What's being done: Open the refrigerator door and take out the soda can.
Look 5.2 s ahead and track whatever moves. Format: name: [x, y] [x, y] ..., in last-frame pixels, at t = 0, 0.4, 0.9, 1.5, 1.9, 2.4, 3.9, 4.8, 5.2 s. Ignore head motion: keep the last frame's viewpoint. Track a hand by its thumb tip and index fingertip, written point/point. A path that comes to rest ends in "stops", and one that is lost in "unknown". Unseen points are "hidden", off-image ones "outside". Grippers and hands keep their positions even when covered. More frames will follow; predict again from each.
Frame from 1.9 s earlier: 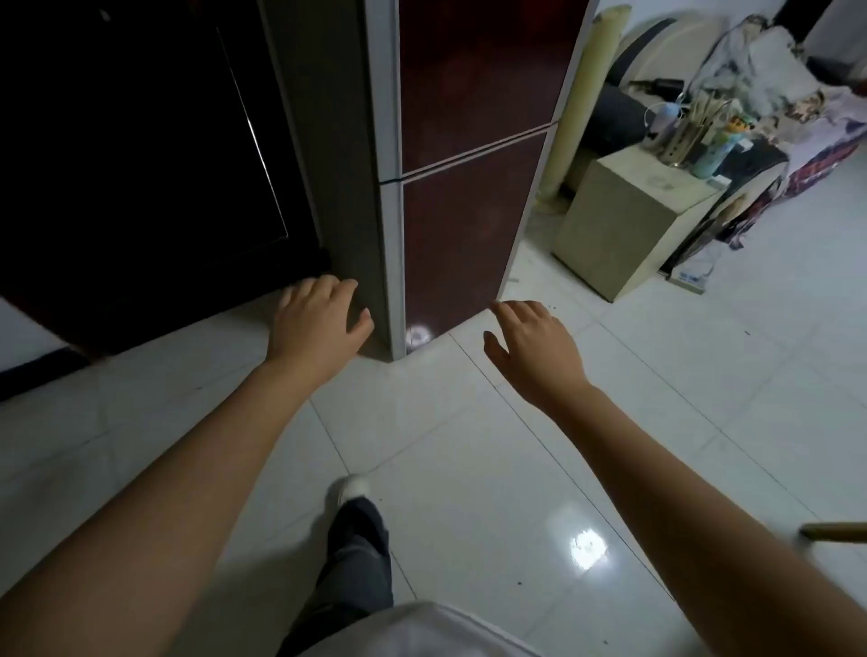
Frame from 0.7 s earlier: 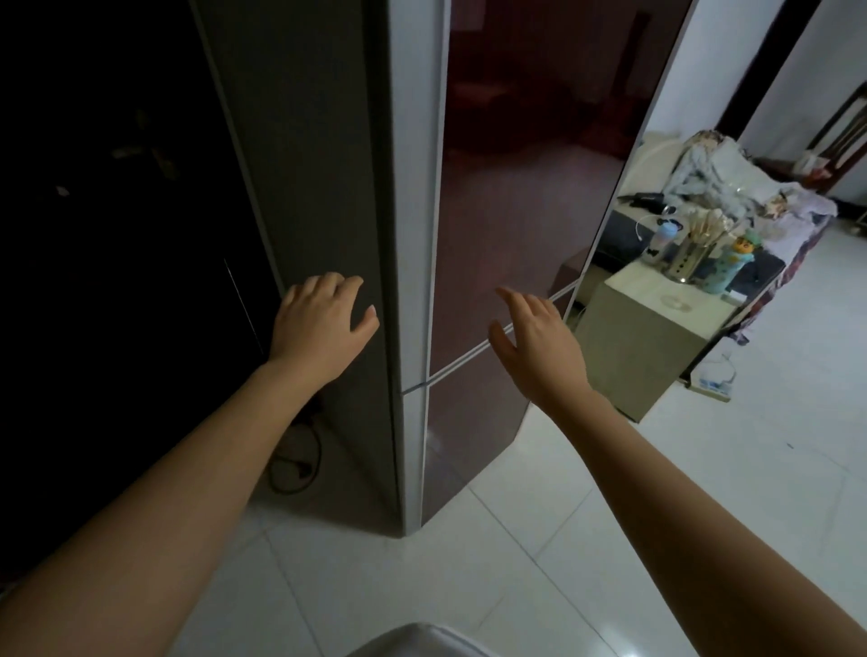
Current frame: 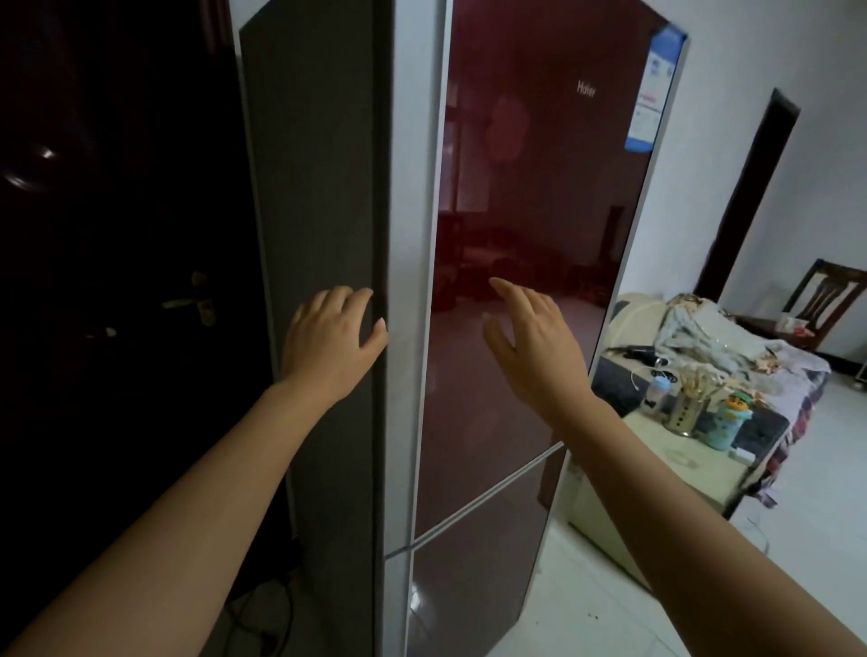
dark red upper refrigerator door: [515, 257] [515, 257] [485, 234] [476, 245] [475, 246] [493, 272] [699, 294] [794, 300] [807, 304]
left hand: [382, 317]/[365, 284] [381, 321]/[361, 283] [377, 315]/[364, 258] [381, 332]/[373, 269] [371, 334]/[370, 269] [383, 337]/[372, 270] [609, 432]/[630, 349] [738, 451]/[809, 381] [764, 450]/[830, 377]
right hand: [485, 313]/[494, 273] [451, 292]/[462, 232] [391, 255]/[445, 192] [370, 266]/[446, 194] [370, 265]/[446, 196] [438, 288]/[515, 212] outside outside outside

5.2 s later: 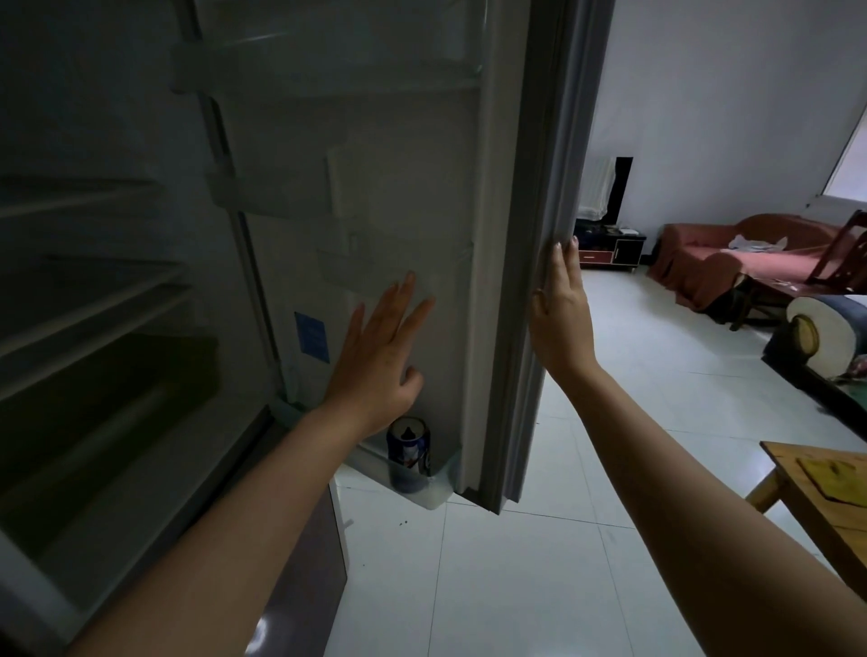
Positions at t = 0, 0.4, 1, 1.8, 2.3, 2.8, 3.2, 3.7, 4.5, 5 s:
dark red upper refrigerator door: [400, 230] [405, 230] [403, 264] stops
blue Pepsi soda can: [409, 451] [409, 451] [409, 451] [413, 444] [415, 441] [415, 421] [417, 406] [436, 430] [459, 526] [493, 477]
left hand: [415, 364]/[430, 288] [435, 352]/[445, 279] [402, 442]/[387, 395] [426, 450]/[400, 418] [427, 453]/[401, 422] [430, 431]/[403, 396] [434, 410]/[402, 370] [458, 436]/[414, 382] [483, 531]/[426, 464] [514, 472]/[445, 427]
right hand: [542, 288]/[559, 237] [548, 276]/[566, 228] [483, 455]/[485, 415] [447, 511]/[445, 462] [450, 519]/[449, 471] [443, 494]/[441, 450] [445, 476]/[455, 430] [469, 504]/[464, 445] [502, 612]/[485, 534] [534, 531]/[503, 480]

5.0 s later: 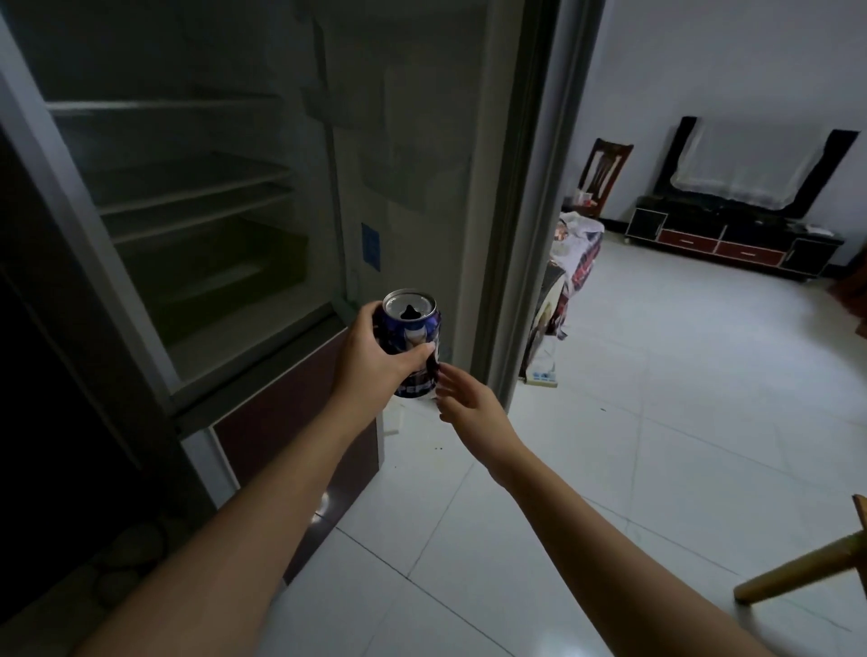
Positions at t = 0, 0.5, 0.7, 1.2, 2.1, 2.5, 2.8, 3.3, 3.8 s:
dark red upper refrigerator door: [447, 176] [447, 176] [460, 180] [454, 187] [308, 175] [248, 151] [213, 145] [181, 148] [171, 154]
blue Pepsi soda can: [409, 341] [414, 313] [412, 307] [402, 300] [167, 326] [43, 311] outside outside outside
left hand: [429, 344]/[391, 300] [434, 316]/[395, 277] [431, 311]/[392, 273] [420, 301]/[380, 263] [202, 322]/[139, 289] [90, 310]/[27, 276] [48, 293]/outside [22, 293]/outside [30, 297]/outside
right hand: [438, 399]/[435, 361] [514, 322]/[530, 293] [520, 312]/[554, 277] [511, 312]/[524, 281] [283, 316]/[304, 240] [179, 308]/[201, 237] [114, 291]/[137, 227] [82, 281]/[100, 218] [100, 287]/[103, 224]

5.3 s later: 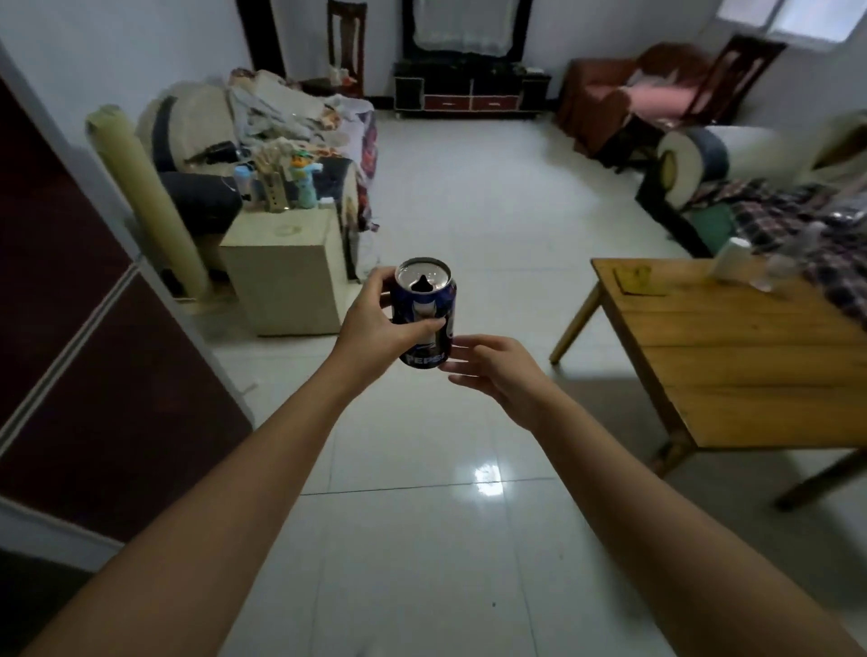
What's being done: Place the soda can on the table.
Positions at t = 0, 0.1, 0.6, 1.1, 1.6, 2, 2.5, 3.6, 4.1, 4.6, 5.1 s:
blue Pepsi soda can: [424, 310] [480, 323] [683, 429] outside outside outside outside outside outside outside outside
left hand: [442, 324]/[413, 274] [493, 337]/[469, 287] [673, 454]/[675, 388] [853, 613]/outside outside outside outside outside outside outside [865, 334]/[835, 311]
right hand: [472, 357]/[447, 345] [519, 372]/[494, 358] [691, 496]/[667, 468] [847, 644]/[821, 604] outside outside outside outside outside outside [849, 343]/[823, 339]

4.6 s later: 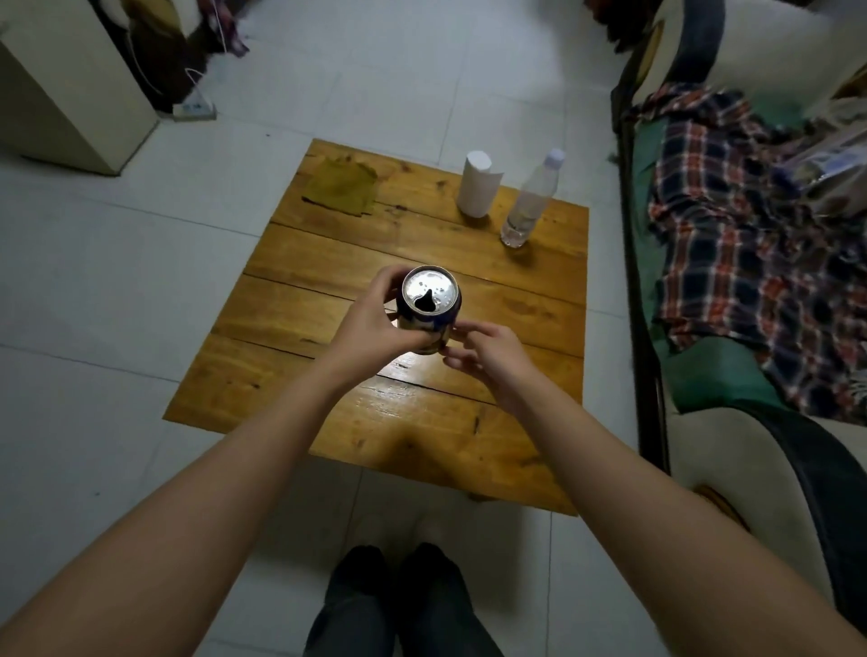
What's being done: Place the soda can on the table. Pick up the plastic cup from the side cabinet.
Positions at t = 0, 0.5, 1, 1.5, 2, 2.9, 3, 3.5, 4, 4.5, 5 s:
blue Pepsi soda can: [428, 306] [423, 307] [418, 313] [415, 315] [413, 321] [413, 321] [413, 321] [413, 321] [413, 321] [413, 321] hidden
left hand: [440, 339]/[424, 274] [432, 331]/[415, 286] [425, 336]/[413, 298] [423, 337]/[408, 298] [403, 335]/[385, 297] [225, 295]/[189, 219] [172, 324]/[126, 246] outside outside outside outside
right hand: [467, 341]/[448, 325] [451, 338]/[431, 323] [440, 341]/[422, 330] [439, 342]/[423, 333] [444, 333]/[436, 323] [377, 254]/[348, 207] [341, 264]/[307, 212] [31, 429]/outside outside outside outside

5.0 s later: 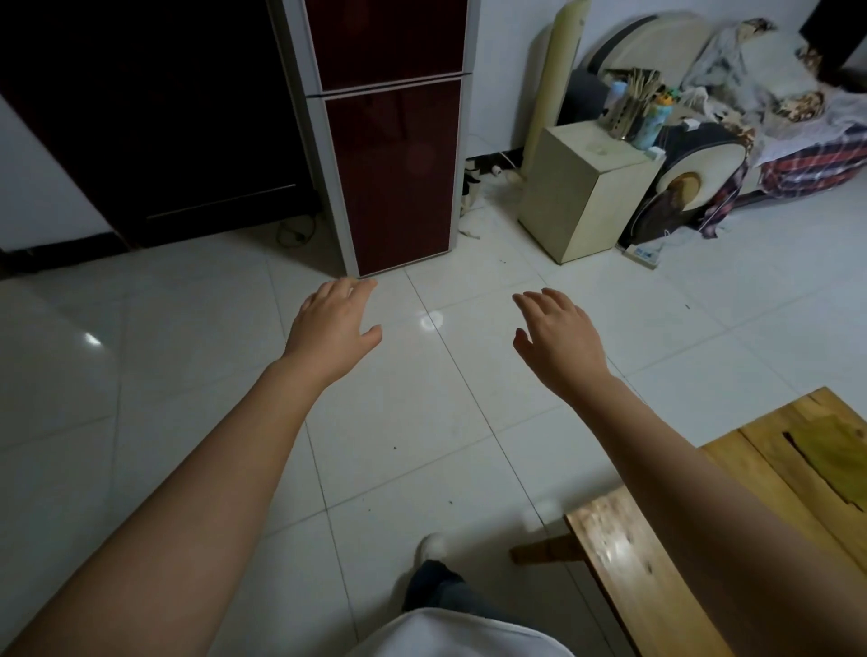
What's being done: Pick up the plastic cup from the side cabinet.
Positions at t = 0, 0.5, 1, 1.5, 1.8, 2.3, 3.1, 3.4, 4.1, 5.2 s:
clear plastic cup: [600, 148] [600, 148] [600, 148] [600, 148] [600, 148] [600, 148] [600, 148] [600, 148] [607, 148] [643, 76]
left hand: [379, 320]/[370, 273] [396, 200]/[391, 165] [422, 110]/[426, 86] [503, 91]/[510, 71] [547, 73]/[554, 56] [583, 60]/[589, 46] [605, 54]/[610, 44] [598, 83]/[602, 74] [584, 153]/[585, 144] [617, 91]/[626, 85]
right hand: [524, 328]/[520, 293] [496, 215]/[495, 191] [491, 137]/[498, 122] [561, 119]/[572, 108] [602, 100]/[611, 92] [629, 82]/[638, 75] [643, 69]/[652, 64] [630, 98]/[640, 93] [598, 144]/[622, 137] [633, 65]/[657, 57]

